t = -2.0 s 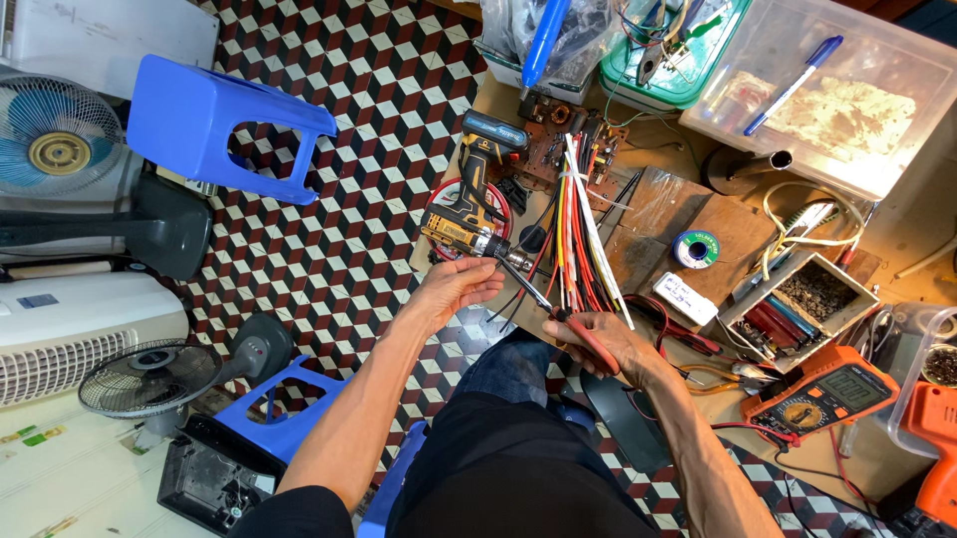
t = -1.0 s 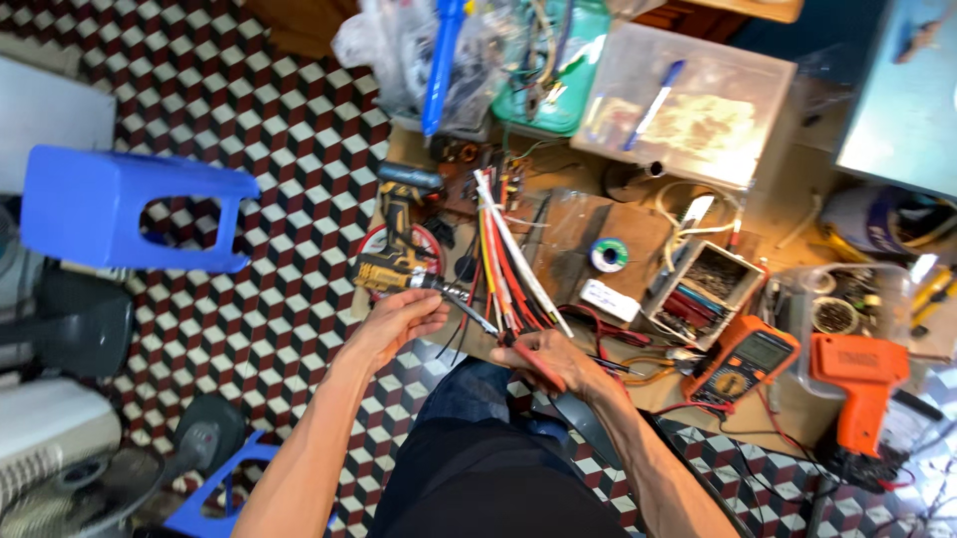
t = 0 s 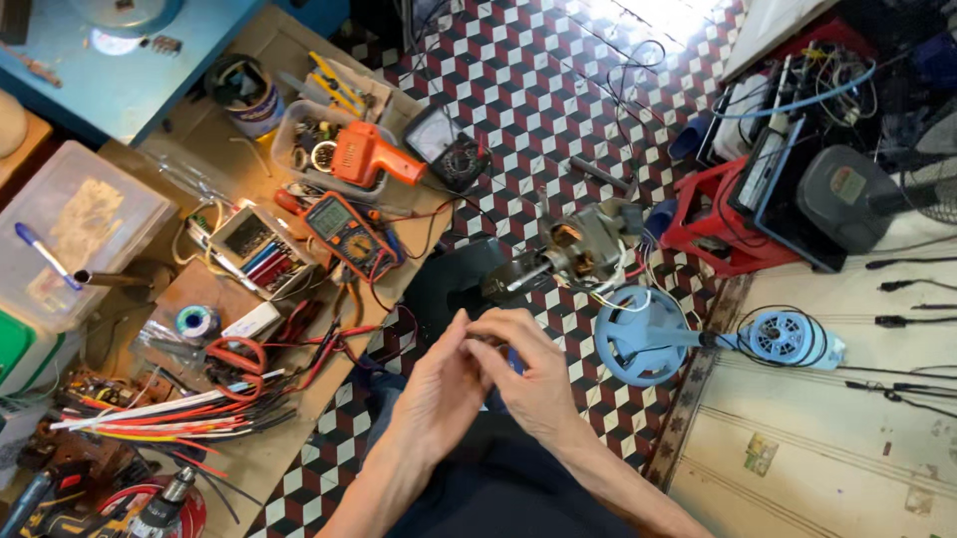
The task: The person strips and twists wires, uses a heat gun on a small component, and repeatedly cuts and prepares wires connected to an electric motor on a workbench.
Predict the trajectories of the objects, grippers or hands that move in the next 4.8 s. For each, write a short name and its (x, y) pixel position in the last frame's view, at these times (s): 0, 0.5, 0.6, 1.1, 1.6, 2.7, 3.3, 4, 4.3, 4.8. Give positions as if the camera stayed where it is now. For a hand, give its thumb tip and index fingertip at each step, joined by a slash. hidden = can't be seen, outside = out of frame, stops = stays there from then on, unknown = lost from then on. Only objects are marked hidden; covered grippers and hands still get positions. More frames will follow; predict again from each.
short black heat-shrink tube: (470, 332) (705, 262) (687, 254) (697, 260) (689, 263) (686, 260) (684, 267) (710, 252) (697, 254) (679, 273)
thin motor lead wires: (640, 257) (640, 257) (640, 257) (647, 261) (650, 264) (647, 260) (644, 263) (650, 270) (655, 273) (643, 270)
left hand: (454, 316)/(475, 328) (685, 309)/(681, 289) (676, 294)/(672, 272) (688, 279)/(683, 268) (692, 280)/(684, 270) (685, 275)/(676, 272) (688, 282)/(679, 278) (690, 289)/(680, 288) (692, 285)/(680, 288) (681, 288)/(674, 287)
right hand: (474, 347)/(473, 327) (728, 262)/(717, 261) (703, 249)/(694, 250) (722, 252)/(709, 250) (718, 250)/(707, 249) (705, 267)/(692, 254) (695, 265)/(683, 266) (723, 249)/(715, 248) (726, 257)/(718, 248) (698, 274)/(681, 268)

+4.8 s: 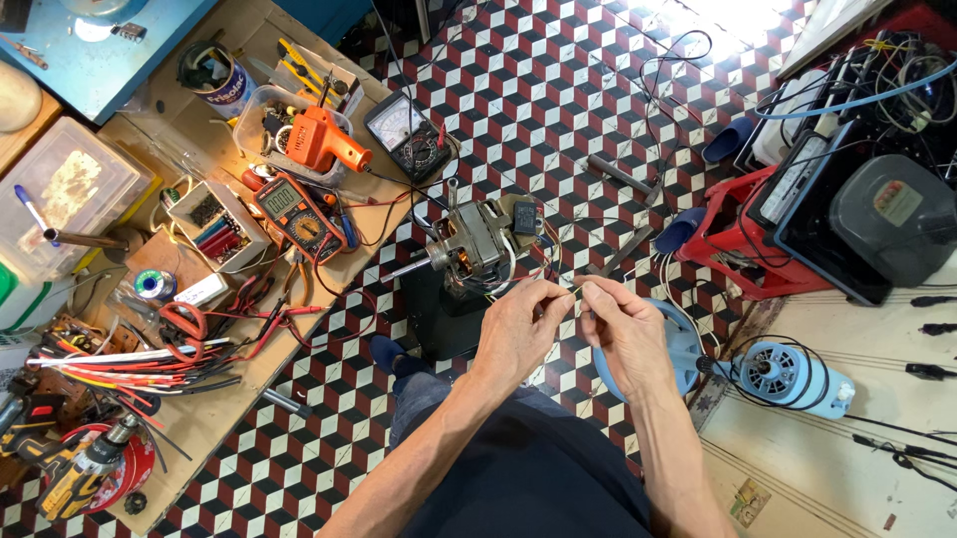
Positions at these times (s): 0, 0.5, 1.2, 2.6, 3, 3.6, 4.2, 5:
short black heat-shrink tube: (577, 287) (578, 285) (586, 267) (568, 273) (557, 275) hidden hidden hidden
thin motor lead wires: (562, 281) (560, 279) (559, 267) (554, 264) (552, 266) (548, 258) (548, 253) (517, 283)
left hand: (566, 303)/(564, 301) (568, 302)/(558, 303) (563, 292)/(557, 292) (562, 291)/(554, 271) (551, 290)/(550, 277) (541, 283)/(540, 275) (541, 268)/(542, 261) (498, 306)/(496, 284)
right hand: (595, 290)/(582, 282) (600, 271)/(589, 273) (607, 263)/(607, 254) (580, 273)/(578, 270) (570, 281)/(563, 274) (580, 264)/(567, 266) (566, 256)/(565, 249) (544, 281)/(534, 268)

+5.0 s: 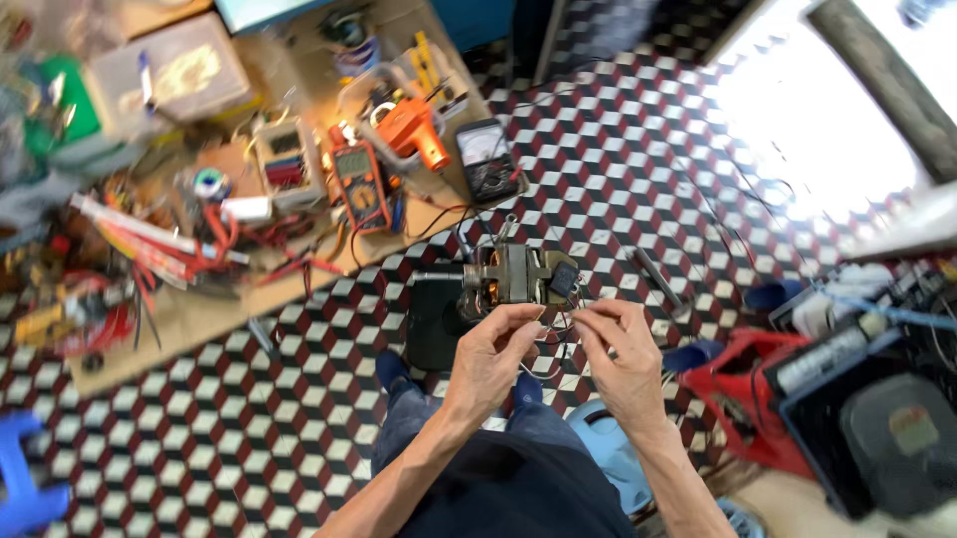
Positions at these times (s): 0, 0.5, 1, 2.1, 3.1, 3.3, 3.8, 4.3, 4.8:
thin motor lead wires: (559, 317) (511, 324) (503, 324) (503, 321) (501, 317) (500, 317) (498, 303) (500, 308) (507, 312)
left hand: (534, 328)/(540, 311) (503, 334)/(505, 318) (497, 329)/(499, 318) (489, 310)/(500, 306) (487, 307)/(496, 304) (486, 310)/(496, 307) (496, 320)/(481, 302) (502, 318)/(488, 306) (500, 317)/(498, 310)
right hand: (582, 326)/(579, 311) (518, 324)/(515, 307) (510, 322)/(506, 313) (507, 310)/(499, 306) (508, 311)/(499, 307) (507, 311)/(503, 306) (512, 305)/(510, 297) (511, 301)/(509, 296) (513, 310)/(510, 304)

